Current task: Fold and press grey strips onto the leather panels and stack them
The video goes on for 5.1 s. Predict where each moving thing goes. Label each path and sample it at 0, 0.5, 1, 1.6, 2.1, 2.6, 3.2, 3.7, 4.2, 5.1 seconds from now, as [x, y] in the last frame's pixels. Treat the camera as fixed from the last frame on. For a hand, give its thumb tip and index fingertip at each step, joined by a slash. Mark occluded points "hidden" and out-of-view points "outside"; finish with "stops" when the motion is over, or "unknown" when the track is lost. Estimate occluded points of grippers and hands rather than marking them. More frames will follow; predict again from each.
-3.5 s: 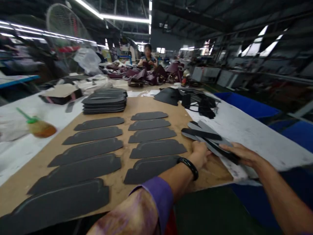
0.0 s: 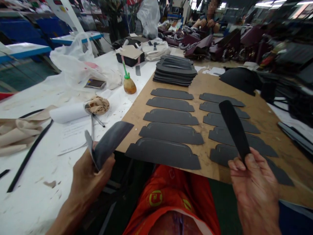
black rounded strip: [235, 129] [240, 122] [257, 152] [196, 143] [203, 124] [203, 80] [185, 80] [180, 90] [179, 101] [185, 146]
bunch of grey-backed strips: [107, 147] [104, 138] [101, 129] [98, 168] [133, 136] [148, 77] [165, 86] [163, 100] [163, 119] [139, 208]
right hand: [243, 154]/[250, 152] [242, 145]/[243, 143] [286, 176]/[287, 172] [217, 154]/[218, 150] [216, 139]/[219, 137] [211, 88]/[214, 86] [193, 85]/[192, 86] [193, 97]/[196, 95] [194, 107]/[196, 105] [205, 146]/[206, 145]

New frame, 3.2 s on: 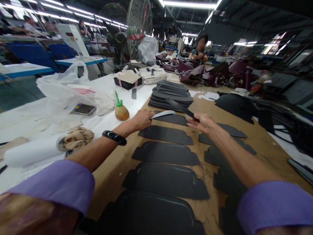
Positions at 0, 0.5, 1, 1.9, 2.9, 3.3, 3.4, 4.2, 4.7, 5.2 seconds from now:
black rounded strip: [182, 108] [178, 121] [177, 135] [187, 210] [159, 213] [157, 209] [157, 209] stops
bunch of grey-backed strips: [161, 115] [158, 134] [158, 161] outside outside outside outside outside outside outside
left hand: [150, 122]/[153, 123] [141, 139]/[149, 141] [136, 161]/[151, 159] outside outside/[145, 231] outside/[145, 227] outside/[144, 225] outside/[144, 218] outside/[144, 214] outside/[144, 213]
right hand: [191, 114]/[190, 115] [193, 130]/[195, 129] [194, 143]/[196, 141] [216, 223]/[216, 212] [184, 210]/[188, 204] [180, 208]/[187, 203] [180, 208]/[186, 204] [181, 214]/[187, 203] [190, 215]/[195, 207] [193, 218]/[194, 216]

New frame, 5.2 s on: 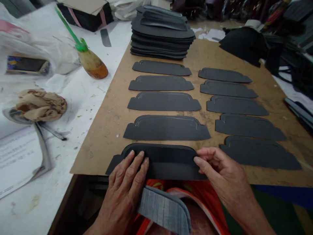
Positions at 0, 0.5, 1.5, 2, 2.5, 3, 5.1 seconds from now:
right hand: [196, 157]/[196, 155] [195, 156]/[193, 154] [196, 164]/[194, 152] [196, 164]/[192, 153] [193, 157]/[192, 151] [194, 160]/[193, 154] unknown

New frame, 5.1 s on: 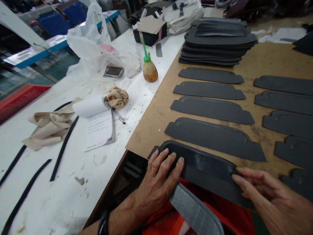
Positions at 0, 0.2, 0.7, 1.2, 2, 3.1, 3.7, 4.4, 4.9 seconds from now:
black rounded strip: [199, 161] [198, 160] [199, 160] [200, 159] [189, 153] stops
bunch of grey-backed strips: [193, 209] [193, 209] [192, 209] [196, 209] [196, 203] [193, 203] [202, 217] [193, 225] [188, 224]
left hand: [170, 177]/[182, 163] [171, 176]/[184, 163] [172, 177]/[183, 164] [172, 177]/[182, 161] [171, 172]/[190, 161] [167, 184]/[192, 168] [176, 184]/[192, 169] [175, 192]/[185, 178] [177, 189]/[185, 180]

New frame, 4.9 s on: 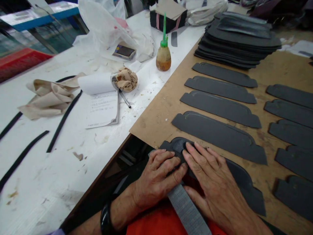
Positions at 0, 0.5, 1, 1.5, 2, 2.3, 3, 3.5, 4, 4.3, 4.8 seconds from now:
black rounded strip: [182, 148] [182, 148] [182, 148] [182, 148] [182, 148] [182, 148] [182, 148] [189, 158] [210, 175] [212, 181] [197, 177]
bunch of grey-backed strips: [187, 209] [187, 210] [191, 208] [197, 196] [196, 193] [193, 191] [185, 200] [185, 220] [152, 165] [172, 166] [176, 171]
dark grey leather panel: [235, 178] [235, 178] [235, 178] [235, 178] [235, 178] [235, 178] [235, 178] [202, 191] [221, 213] [223, 219] [216, 218]
left hand: [178, 176]/[186, 170] [178, 175]/[187, 170] [172, 170]/[185, 162] [169, 164]/[190, 151] [173, 165]/[195, 152] [172, 164]/[195, 152] [169, 168]/[190, 164] [169, 180]/[191, 181] [172, 176]/[172, 165] [189, 196]/[182, 179] [194, 197]/[180, 182]
right hand: [189, 180]/[184, 154] [185, 179]/[181, 153] [182, 180]/[181, 151] [194, 167]/[183, 150] [215, 192]/[224, 160] [230, 199]/[250, 173] [264, 230]/[249, 224] [249, 218]/[233, 201] outside/[260, 221] outside/[261, 225] outside/[258, 225]

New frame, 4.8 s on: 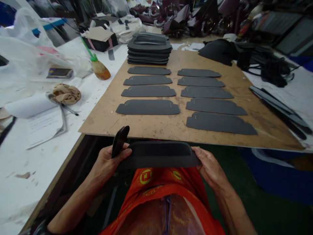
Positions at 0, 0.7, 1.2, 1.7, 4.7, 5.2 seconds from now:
black rounded strip: [159, 149] [164, 153] [166, 148] [158, 142] hidden hidden
bunch of grey-backed strips: [120, 142] [123, 145] [116, 150] [103, 147] [68, 114] [130, 124]
dark grey leather panel: [159, 159] [164, 163] [163, 158] [155, 154] [80, 103] [80, 103]
left hand: [134, 151]/[131, 151] [137, 152]/[134, 155] [126, 154]/[130, 164] [112, 155]/[114, 165] [78, 108]/[99, 111] [134, 122]/[143, 129]
right hand: [193, 148]/[185, 150] [199, 147]/[186, 153] [187, 151]/[184, 147] unknown

